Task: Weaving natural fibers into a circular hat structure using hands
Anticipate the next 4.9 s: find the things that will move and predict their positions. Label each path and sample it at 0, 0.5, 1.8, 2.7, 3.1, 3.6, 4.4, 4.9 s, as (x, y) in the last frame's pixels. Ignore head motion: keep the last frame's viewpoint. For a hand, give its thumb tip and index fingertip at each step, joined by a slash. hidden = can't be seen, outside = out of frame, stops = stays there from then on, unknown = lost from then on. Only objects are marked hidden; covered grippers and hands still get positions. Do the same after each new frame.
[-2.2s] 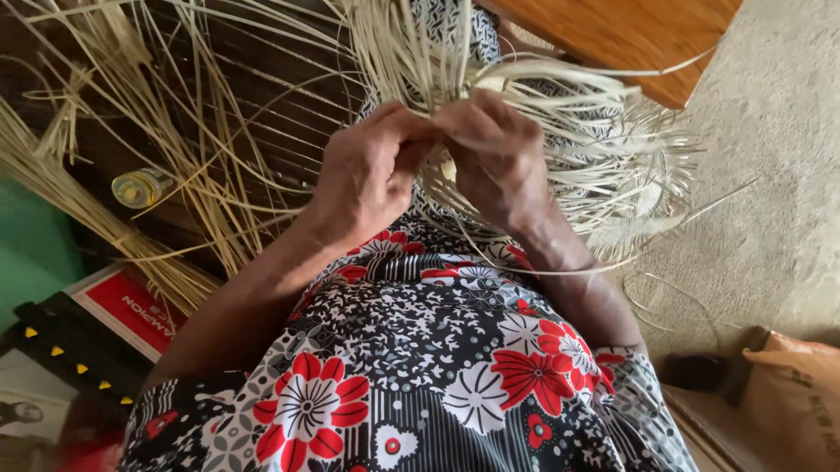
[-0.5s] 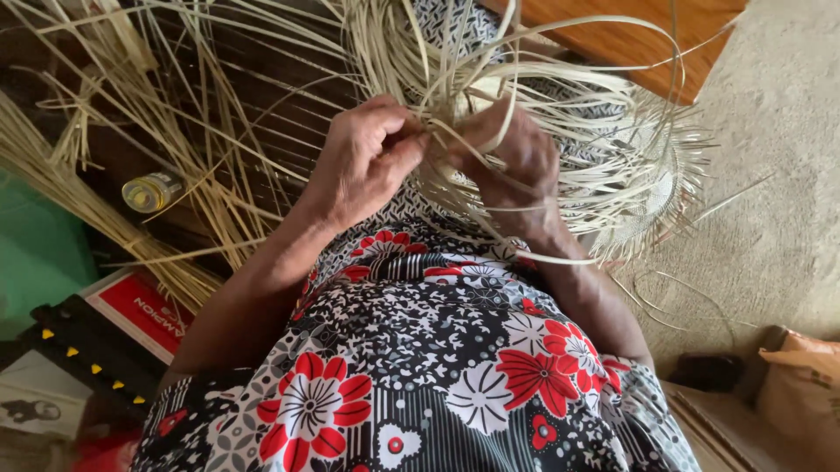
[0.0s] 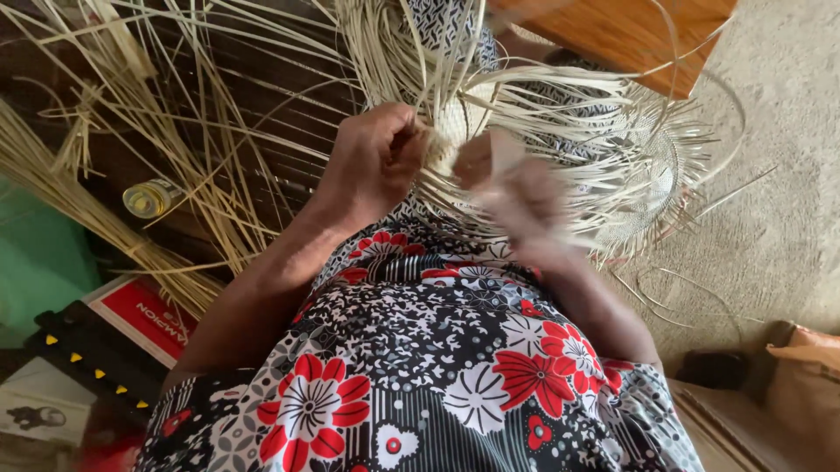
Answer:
partly woven straw hat with long loose fibers: (455, 123) (454, 131) (458, 129) (507, 133) (501, 123) (504, 120) (495, 127) (503, 111)
left hand: (421, 134)/(412, 154) (431, 140)/(418, 155) (420, 135)/(423, 127) (505, 137)/(499, 122) outside outside outside outside
right hand: (542, 160)/(534, 133) (751, 140)/(824, 136) (436, 206)/(435, 200) (483, 181)/(484, 190) (480, 173)/(493, 187) (479, 181)/(495, 182) (476, 187)/(487, 181) (482, 172)/(492, 169)

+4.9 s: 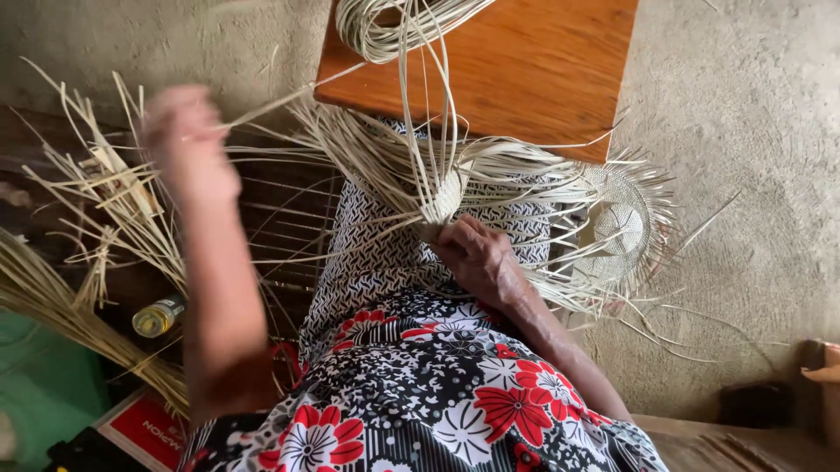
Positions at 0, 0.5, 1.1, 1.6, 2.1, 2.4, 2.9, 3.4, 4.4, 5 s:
partly woven straw hat with long loose fibers: (445, 195) (453, 172) stops
single long pale fiber strand: (295, 94) (299, 153) (493, 228) (380, 194) (305, 165) (502, 145) (543, 121) (572, 103) (398, 226) hidden
left hand: (192, 104)/(186, 101) (415, 230)/(420, 230) (431, 270)/(439, 283) (83, 262)/(94, 232) (396, 211)/(422, 209) (439, 218)/(446, 217) (225, 158)/(227, 153) (141, 154)/(109, 137) (140, 79)/(152, 77) (122, 62)/(114, 74)
right hand: (434, 245)/(440, 242) (449, 232)/(429, 216) (586, 178)/(570, 178) (677, 181)/(659, 182) (489, 211)/(482, 200) (471, 202)/(468, 207) outside outside (571, 311)/(558, 313) (605, 330)/(589, 315)

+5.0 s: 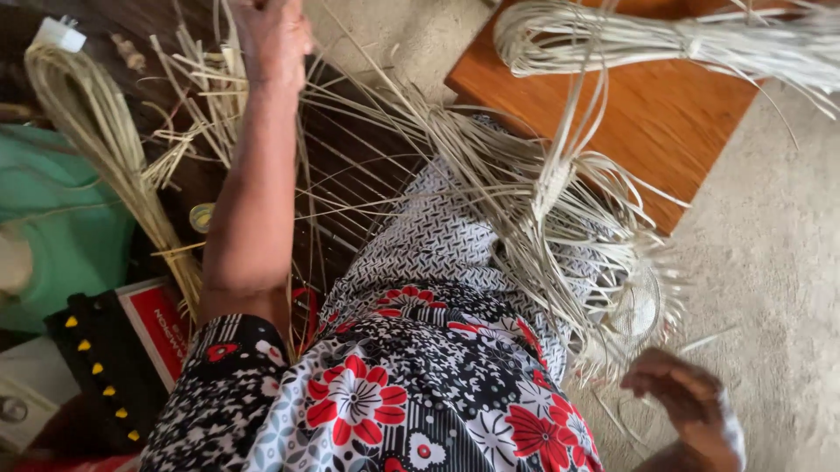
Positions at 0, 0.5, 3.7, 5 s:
partly woven straw hat with long loose fibers: (551, 186) (551, 186) (533, 228) (525, 228)
single long pale fiber strand: hidden hidden (666, 384) (664, 307)
left hand: outside (589, 209)/(626, 181) (527, 239)/(534, 242) (518, 222)/(531, 225)
right hand: (648, 392)/(641, 372) (596, 225)/(591, 226) (538, 229)/(535, 230) (524, 200)/(530, 213)

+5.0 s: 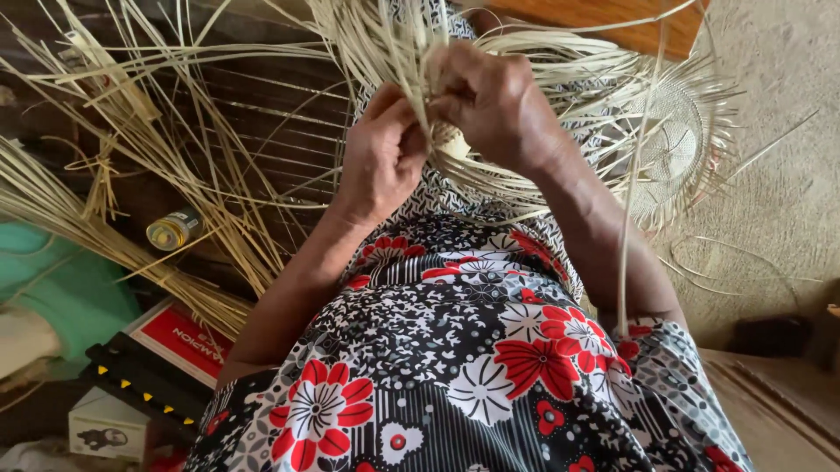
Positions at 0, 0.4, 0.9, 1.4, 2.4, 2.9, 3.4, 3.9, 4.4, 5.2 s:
partly woven straw hat with long loose fibers: (449, 125) (461, 96) (469, 96) (459, 138) (460, 122) (461, 120) (462, 122) (448, 108) (446, 106) (459, 113)
single long pale fiber strand: (635, 170) (517, 86) (514, 88) (507, 79) hidden hidden hidden hidden hidden hidden
left hand: (434, 122)/(450, 120) (441, 123)/(440, 147) (440, 126)/(445, 139) (437, 134)/(440, 132) (426, 123)/(434, 128) (440, 122)/(436, 133) (436, 129)/(426, 149) (422, 134)/(426, 127) (424, 130)/(417, 128) (430, 121)/(411, 132)
right hand: (431, 90)/(443, 105) (445, 141)/(439, 137) (466, 134)/(448, 132) (475, 84)/(475, 102) (448, 190)/(452, 205) (547, 253)/(465, 190) (485, 219)/(491, 219) (442, 112)/(423, 105) (442, 112)/(426, 102) (677, 86)/(674, 67)

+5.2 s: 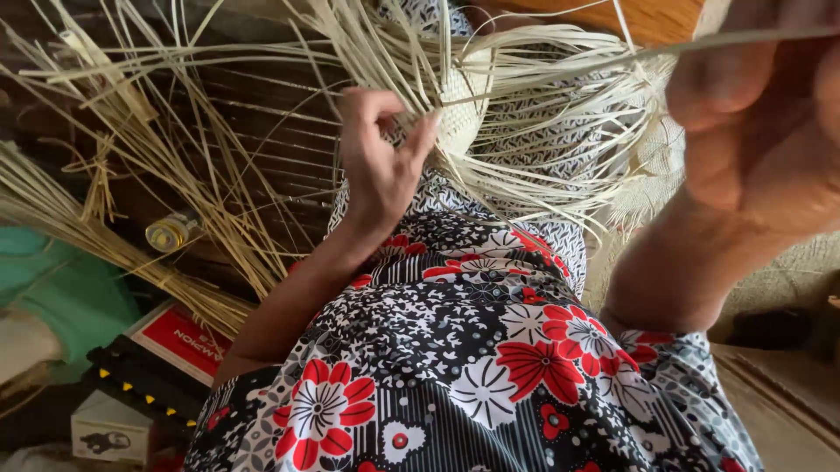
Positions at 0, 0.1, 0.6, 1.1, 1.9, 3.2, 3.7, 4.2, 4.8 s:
partly woven straw hat with long loose fibers: (457, 108) (461, 108) (458, 113) (430, 91) (414, 107) (415, 98) (412, 107) (418, 114) (417, 120)
left hand: (428, 115)/(409, 127) (430, 120)/(401, 126) (421, 108)/(415, 110) (400, 131)/(398, 139) (384, 135)/(384, 140) (381, 130)/(392, 140) (387, 138)/(385, 143) (390, 135)/(393, 142) (387, 133)/(393, 143)
right hand: (677, 73)/(674, 53) (658, 58)/(673, 48) (476, 70)/(476, 79) (417, 138)/(421, 117) (437, 121)/(435, 129) (390, 129)/(405, 138) (417, 118)/(410, 122) (414, 83)/(391, 78) (385, 91)/(401, 108)

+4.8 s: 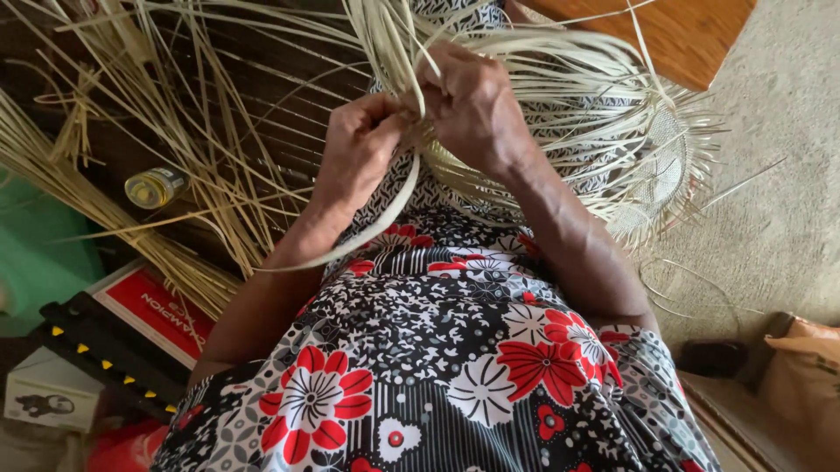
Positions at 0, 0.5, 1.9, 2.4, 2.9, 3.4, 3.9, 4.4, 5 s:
partly woven straw hat with long loose fibers: (440, 115) (457, 122) (471, 95) (472, 112) (479, 114) (474, 103) (480, 117) (479, 123) (462, 110)
left hand: (406, 123)/(411, 135) (423, 129)/(428, 124) (443, 117)/(433, 129) (432, 124)/(430, 135) (455, 119)/(441, 150) (458, 125)/(452, 125) (443, 119)/(407, 92) (455, 86)/(466, 63) (417, 126)/(413, 136)
right hand: (413, 80)/(427, 101) (430, 81)/(435, 101) (409, 203)/(438, 149) (631, 138)/(625, 172) (622, 144)/(636, 149) (460, 130)/(457, 128) (623, 111)/(637, 88) (462, 106)/(468, 105) (461, 147)/(461, 133)

